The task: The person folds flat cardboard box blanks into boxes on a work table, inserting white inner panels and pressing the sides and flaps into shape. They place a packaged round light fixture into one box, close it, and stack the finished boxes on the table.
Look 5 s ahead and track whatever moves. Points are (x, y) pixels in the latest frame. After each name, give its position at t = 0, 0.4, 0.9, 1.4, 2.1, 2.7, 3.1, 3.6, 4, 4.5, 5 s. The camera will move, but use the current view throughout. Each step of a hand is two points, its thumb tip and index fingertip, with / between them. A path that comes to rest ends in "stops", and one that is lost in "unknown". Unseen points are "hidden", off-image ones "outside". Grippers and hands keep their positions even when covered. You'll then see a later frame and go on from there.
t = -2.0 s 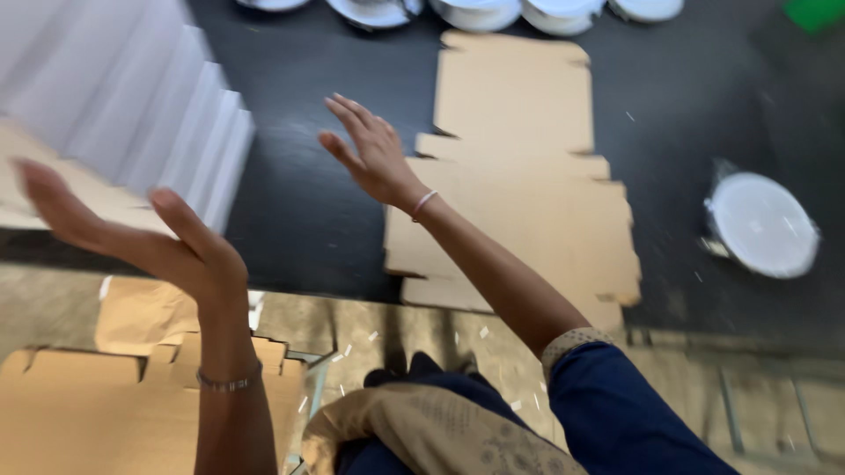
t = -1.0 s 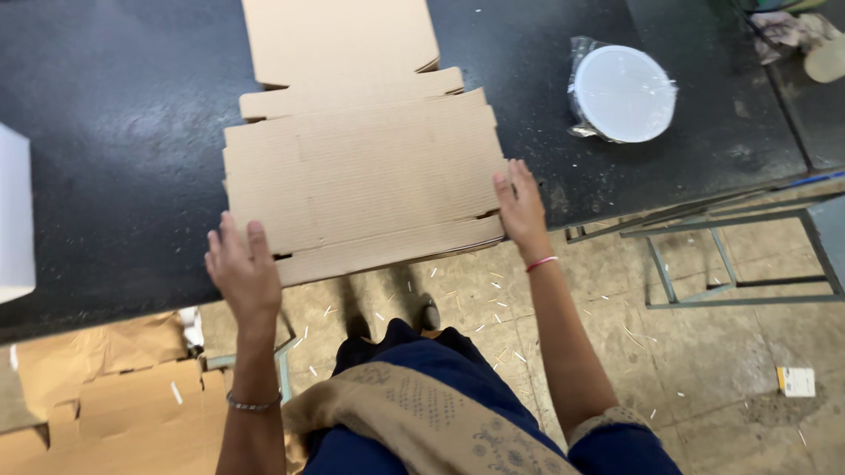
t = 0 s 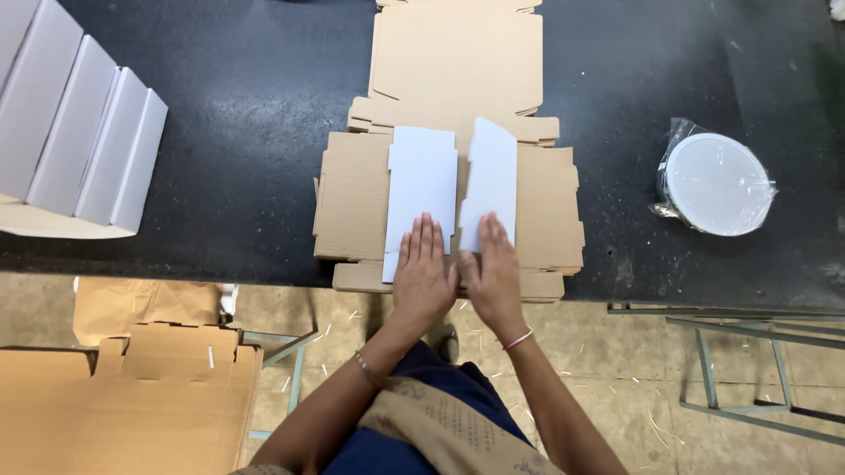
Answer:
white and brown cardboard box: (453, 185) (452, 181) (444, 175) (444, 181) (444, 185) (449, 183) (444, 191) (437, 195) stops
left hand: (450, 262)/(432, 222) (434, 198)/(423, 192) (397, 134)/(379, 104) (427, 148)/(423, 123) (361, 72)/(391, 95) (389, 293)/(387, 278) (403, 290)/(406, 274) (449, 267)/(444, 194) (421, 261)/(444, 208) (378, 229)/(351, 184) (432, 254)/(414, 182)
right hand: (469, 251)/(486, 216) (510, 205)/(491, 205) (498, 158)/(528, 132) (472, 154)/(484, 132) (568, 117)/(524, 125) (493, 302)/(497, 288) (438, 312)/(452, 277) (400, 333)/(414, 282) (398, 333)/(414, 281) (393, 329)/(415, 275) (389, 289)/(437, 252)

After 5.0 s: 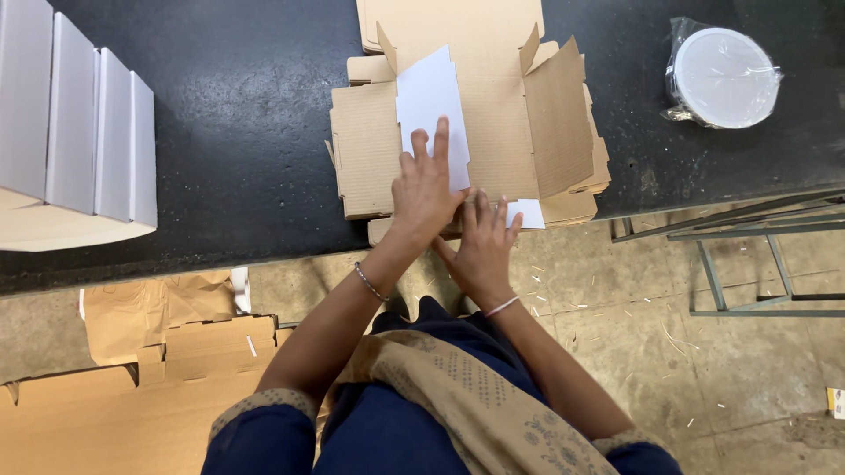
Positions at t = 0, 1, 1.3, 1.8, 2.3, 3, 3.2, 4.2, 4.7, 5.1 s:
white and brown cardboard box: (469, 129) (469, 128) (468, 124) (464, 111) (453, 113) (462, 103) (459, 103) (498, 61) (499, 72) (494, 79)
left hand: (467, 193)/(440, 120) (425, 182)/(405, 139) (398, 179)/(382, 148) (386, 172)/(356, 131) (369, 190)/(372, 140) (401, 29)/(398, 23) (355, 15)/(384, 35) (428, 51)/(404, 19) (462, 72)/(415, 43) (428, 77)/(392, 35)
right hand: (430, 237)/(470, 191) (421, 215)/(453, 185) (427, 214)/(458, 184) (476, 227)/(470, 207) (469, 191)/(464, 188) (474, 196)/(463, 192) (478, 196)/(463, 191) (516, 171)/(490, 159) (508, 167)/(493, 156) (489, 172)/(500, 157)

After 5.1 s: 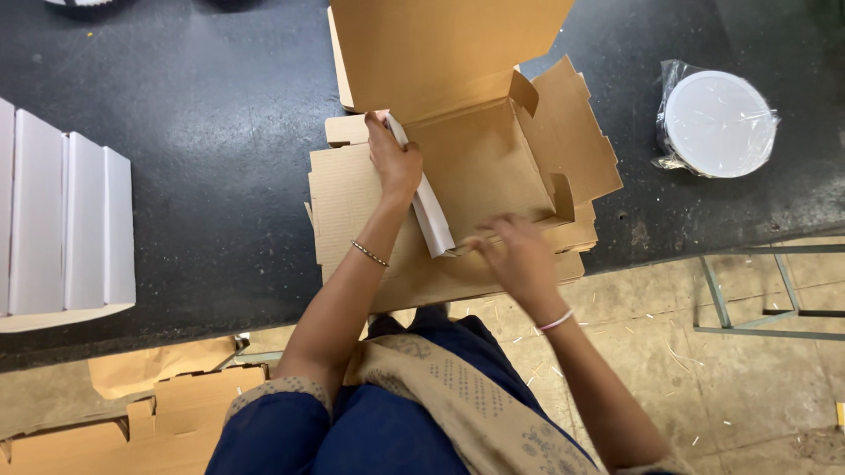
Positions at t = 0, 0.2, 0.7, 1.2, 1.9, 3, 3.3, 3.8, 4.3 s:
white and brown cardboard box: (475, 145) (475, 149) (497, 134) (476, 134) (449, 139) (467, 149) (459, 140) (459, 152) (456, 148)
left hand: (409, 138)/(370, 99) (411, 135)/(362, 98) (469, 208)/(466, 177) (409, 160)/(419, 157) (390, 215)/(398, 214) (476, 269)/(457, 246) (477, 262)/(465, 247) (473, 248)/(469, 249) (452, 220)/(439, 196)
right hand: (472, 243)/(482, 225) (432, 243)/(443, 211) (485, 225)/(491, 206) (447, 237)/(463, 215) (568, 206)/(562, 196) (565, 199)/(537, 185) (560, 196)/(537, 183) (549, 200)/(518, 193) (517, 184)/(496, 178)

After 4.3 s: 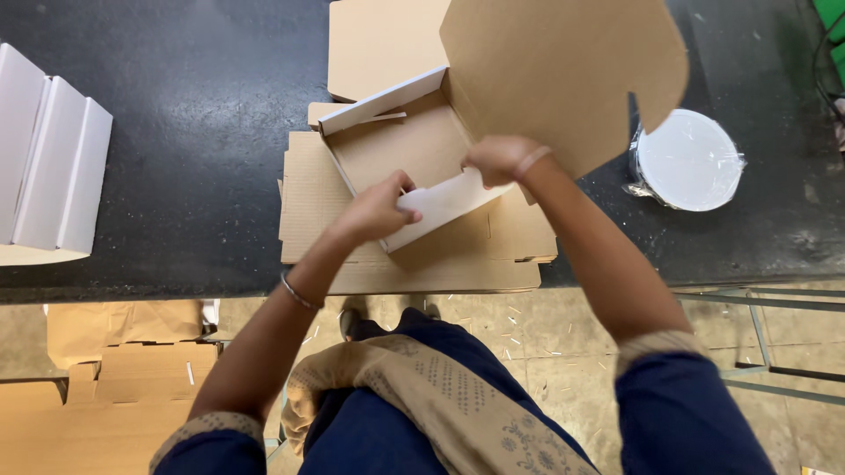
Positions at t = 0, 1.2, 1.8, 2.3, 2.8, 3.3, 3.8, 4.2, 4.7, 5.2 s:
white and brown cardboard box: (433, 148) (464, 155) (463, 160) (460, 165) (460, 165) (460, 165) (460, 165) (461, 160) (438, 163) (429, 159)
round white light fixture in plastic wrap: (688, 160) (688, 160) (688, 160) (688, 160) (690, 128) (458, 184) (438, 182) stops
left hand: (419, 215)/(410, 190) (499, 267)/(490, 208) (447, 265)/(457, 244) (371, 225)/(372, 209) (384, 212)/(378, 212) (435, 256)/(437, 243) (374, 158)/(382, 131) (389, 129)/(394, 141) (365, 144)/(359, 146) (387, 118)/(350, 67)
right hand: (486, 188)/(468, 181) (528, 149)/(506, 134) (454, 192)/(462, 206) (709, 186)/(703, 199) (720, 165)/(734, 162) (514, 213)/(518, 212) (503, 236)/(497, 219) (500, 252)/(488, 244) (474, 255)/(464, 248) (609, 136)/(621, 126)

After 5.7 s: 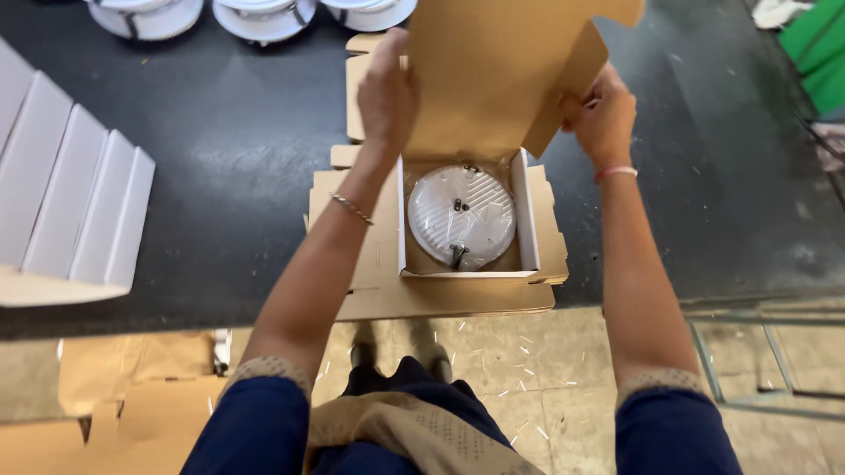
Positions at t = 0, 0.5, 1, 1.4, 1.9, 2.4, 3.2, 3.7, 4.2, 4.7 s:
white and brown cardboard box: (469, 185) (476, 215) (467, 217) (468, 210) (464, 133) (465, 130) (469, 124) (465, 128) (469, 129) (472, 138)
left hand: (414, 57)/(409, 24) (388, 205)/(406, 196) (427, 293)/(409, 232) (413, 272)/(396, 206) (405, 88)/(385, 71) (399, 25)/(389, 36) (408, 21)/(397, 22) (394, 63)/(390, 58) (434, 74)/(393, 76) (485, 63)/(468, 26)
right hand: (562, 90)/(573, 76) (556, 214)/(537, 198) (525, 293)/(520, 226) (536, 275)/(533, 220) (558, 119)/(563, 84) (574, 75)/(570, 59) (569, 97)/(572, 78) (551, 125)/(561, 95) (544, 144)/(549, 121) (542, 176)/(537, 182)

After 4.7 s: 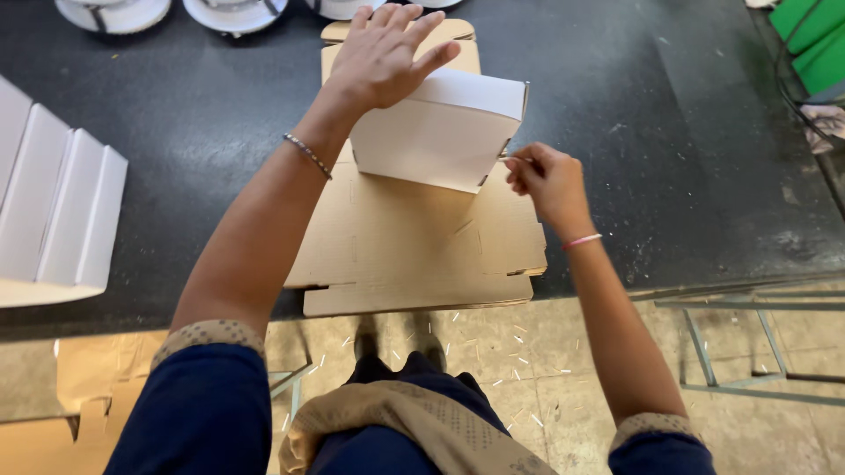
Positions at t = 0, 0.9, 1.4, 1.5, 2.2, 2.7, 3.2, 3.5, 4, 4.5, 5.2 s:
white and brown cardboard box: (436, 128) (245, 171) outside outside outside hidden hidden hidden hidden hidden hidden
left hand: (452, 49)/(435, 11) (228, 320)/(166, 290) outside outside outside (124, 250)/(49, 229) (295, 260)/(270, 234) (304, 256)/(280, 232) (295, 278)/(272, 264) (321, 249)/(310, 236) (298, 227)/(299, 227)
right hand: (516, 165)/(512, 171) (395, 134)/(374, 131) outside outside outside (271, 171)/(301, 134) (516, 301)/(530, 290) (472, 238)/(471, 224) (546, 303)/(557, 305) (484, 291)/(497, 255) (489, 295)/(497, 285)

